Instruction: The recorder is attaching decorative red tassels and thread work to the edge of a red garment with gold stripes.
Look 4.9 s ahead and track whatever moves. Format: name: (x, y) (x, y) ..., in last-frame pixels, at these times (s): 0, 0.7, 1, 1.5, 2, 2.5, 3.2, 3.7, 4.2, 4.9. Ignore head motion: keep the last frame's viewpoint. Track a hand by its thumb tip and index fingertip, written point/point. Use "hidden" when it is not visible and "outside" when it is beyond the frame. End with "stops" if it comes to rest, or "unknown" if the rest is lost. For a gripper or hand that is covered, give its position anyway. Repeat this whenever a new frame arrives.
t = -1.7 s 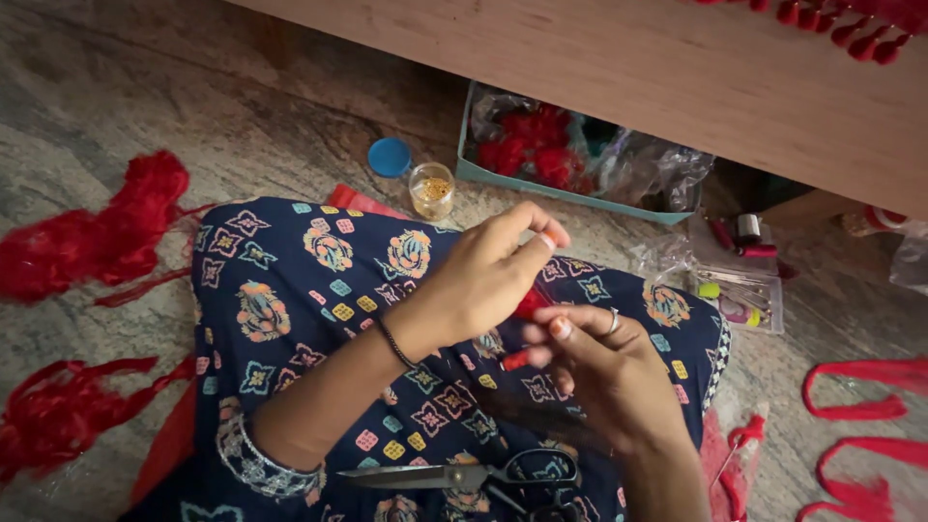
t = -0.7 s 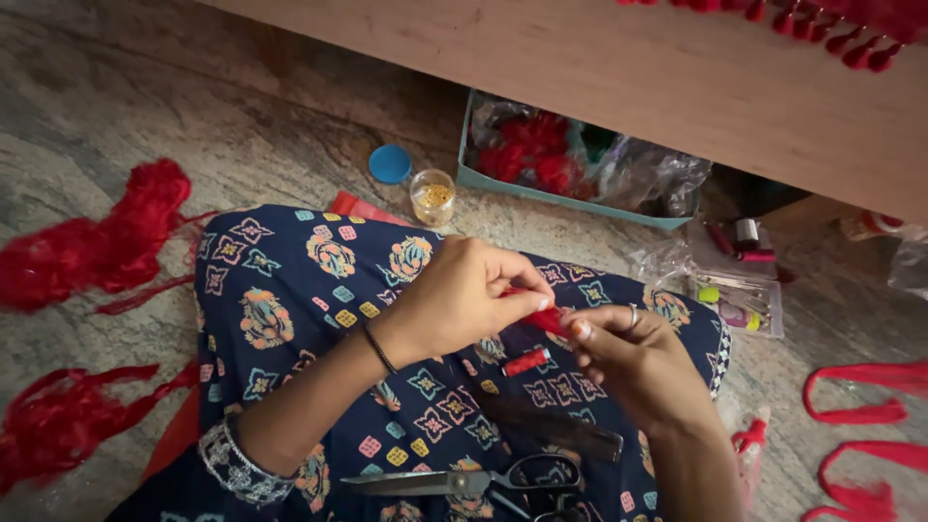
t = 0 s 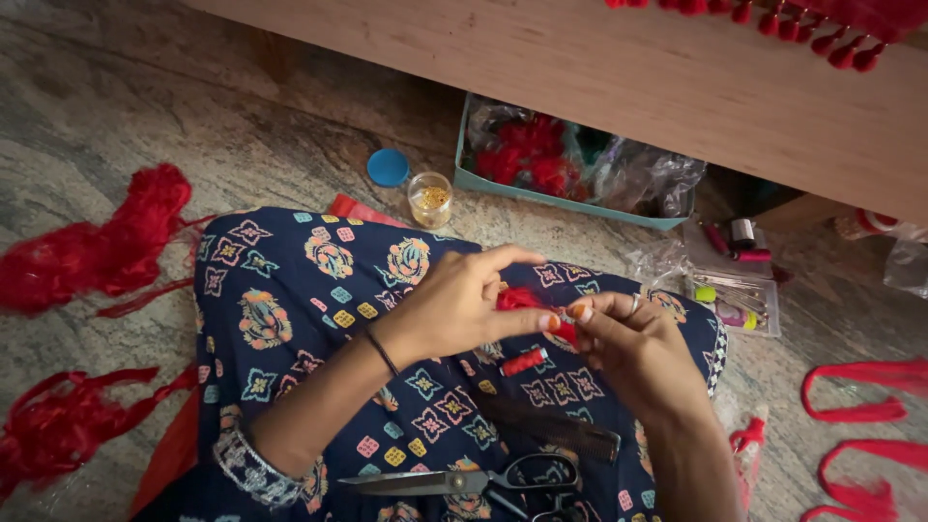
thin red thread strand: (563, 312) (582, 309) (583, 312) (566, 306) (589, 298) (613, 294) (623, 298) (620, 306) (606, 296) (614, 294)
left hand: (544, 325)/(537, 274) (577, 338)/(572, 309) (580, 321)/(570, 317) (546, 294)/(551, 297) (574, 293)/(587, 298) (600, 303)/(612, 283) (604, 307)/(622, 290) (603, 313)/(619, 299) (593, 300)/(603, 304) (598, 293)/(602, 315)
right hand: (586, 311)/(577, 309) (597, 313)/(588, 314) (597, 320)/(590, 317) (596, 326)/(583, 325) (588, 311)/(575, 310) (618, 303)/(602, 302) (622, 310)/(624, 326) (620, 309)/(605, 312) (598, 320)/(597, 306) (624, 296)/(629, 296)

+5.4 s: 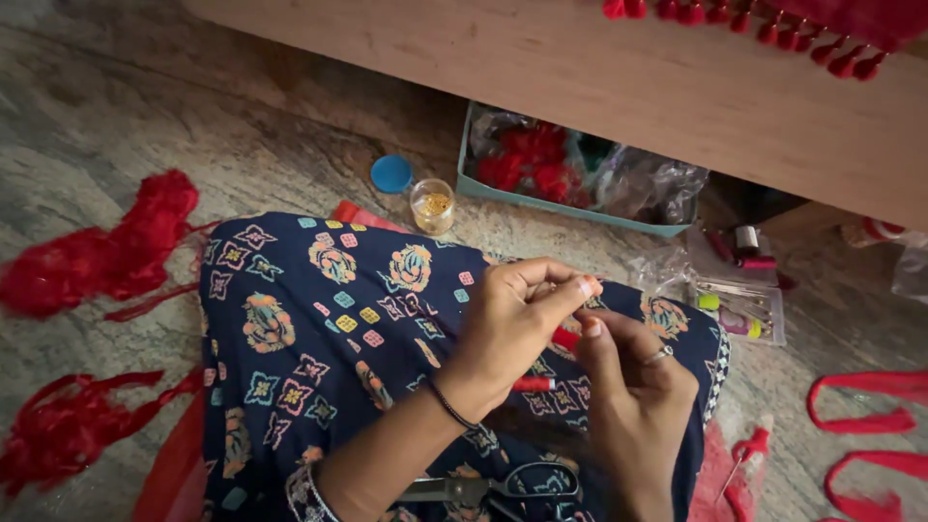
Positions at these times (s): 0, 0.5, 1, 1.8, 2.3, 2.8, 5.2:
small red thread spool: (532, 384) (532, 384) (532, 384) (532, 384) (521, 394) (516, 399) (477, 411)
thin red thread strand: (592, 302) (582, 309) (604, 309) (591, 297) (500, 298) (476, 329) (371, 265)
left hand: (584, 284)/(596, 287) (584, 289)/(595, 292) (595, 314)/(593, 323) (577, 308)/(586, 329) (481, 251)/(495, 253) (438, 230)/(446, 235) (205, 102)/(215, 109)
right hand: (590, 328)/(582, 317) (576, 329)/(573, 317) (616, 312)/(612, 304) (612, 291)/(598, 288) (524, 352)/(511, 350) (515, 416)/(493, 413) (481, 423)/(492, 416)

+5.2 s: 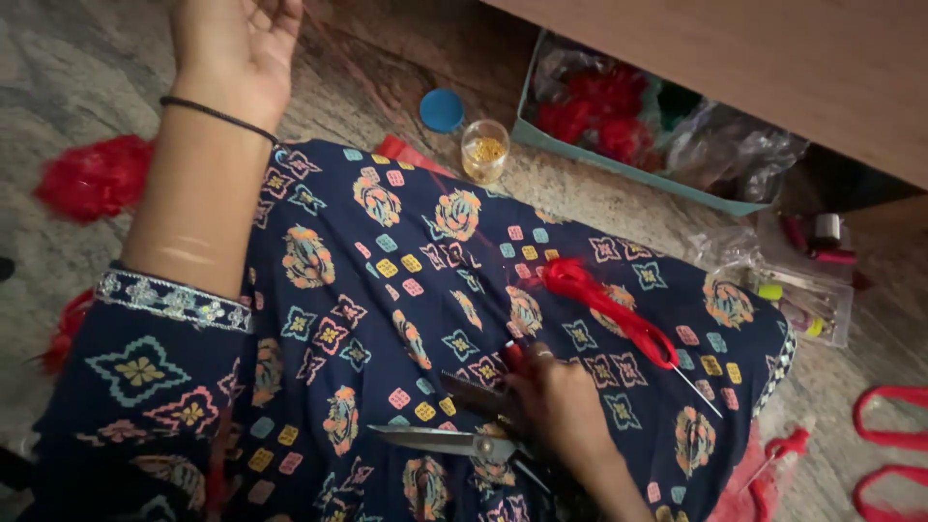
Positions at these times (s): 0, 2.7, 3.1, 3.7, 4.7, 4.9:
small red thread spool: (516, 358) (503, 358) (489, 364) (487, 360) (492, 362) (521, 342)
thin red thread strand: (410, 181) (411, 243) (396, 266) (388, 257) (374, 237) (370, 232)
right hand: (513, 373)/(525, 367) (504, 333)/(500, 332) (496, 353)/(493, 353) (502, 356)/(498, 348) (500, 373)/(503, 354) (524, 360)/(526, 339)

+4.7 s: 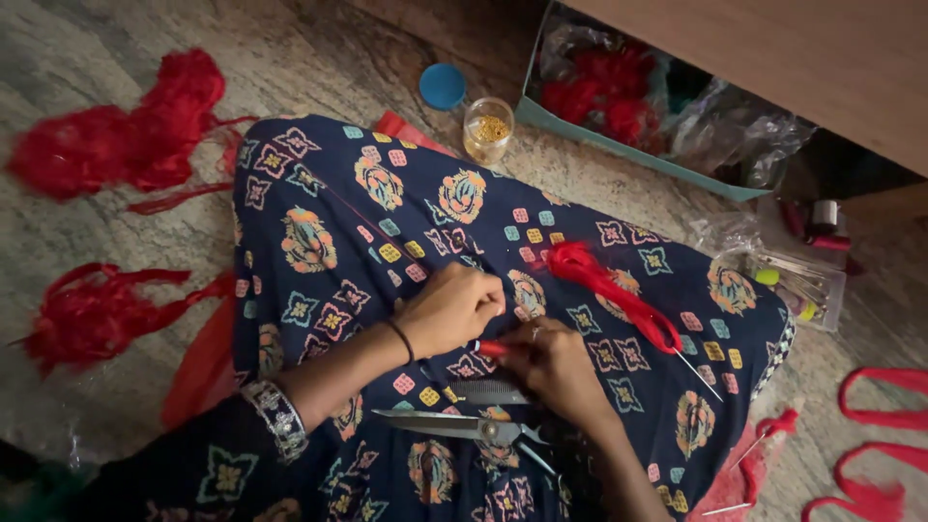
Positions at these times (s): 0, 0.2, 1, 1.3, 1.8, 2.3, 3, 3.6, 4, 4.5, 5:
small red thread spool: (494, 348) (523, 327) (734, 313) (689, 299) (608, 273) (613, 257) (623, 228) (634, 224) (637, 226) (679, 162) (662, 166)
thin red thread strand: (370, 225) (366, 220) (618, 278) (561, 232) (555, 236) (586, 156) (601, 138) (617, 134) (626, 122) (625, 147) (609, 169)
left hand: (502, 304)/(497, 305) (508, 281)/(505, 286) (545, 255)/(550, 256) (526, 214)/(548, 203) (536, 211)/(555, 213) (568, 158)/(559, 159) (587, 141)/(593, 144) (590, 158)/(609, 119) (593, 182)/(626, 107) (610, 139)/(663, 86) (601, 177)/(616, 161)
right hand: (502, 358)/(506, 339) (527, 345)/(528, 324) (774, 265)/(741, 276) (614, 259)/(604, 246) (565, 255)/(561, 253) (593, 189)/(593, 171) (620, 148)/(610, 146) (633, 145)/(618, 148) (639, 133)/(627, 136) (637, 146)/(625, 141) (605, 170)/(597, 163)

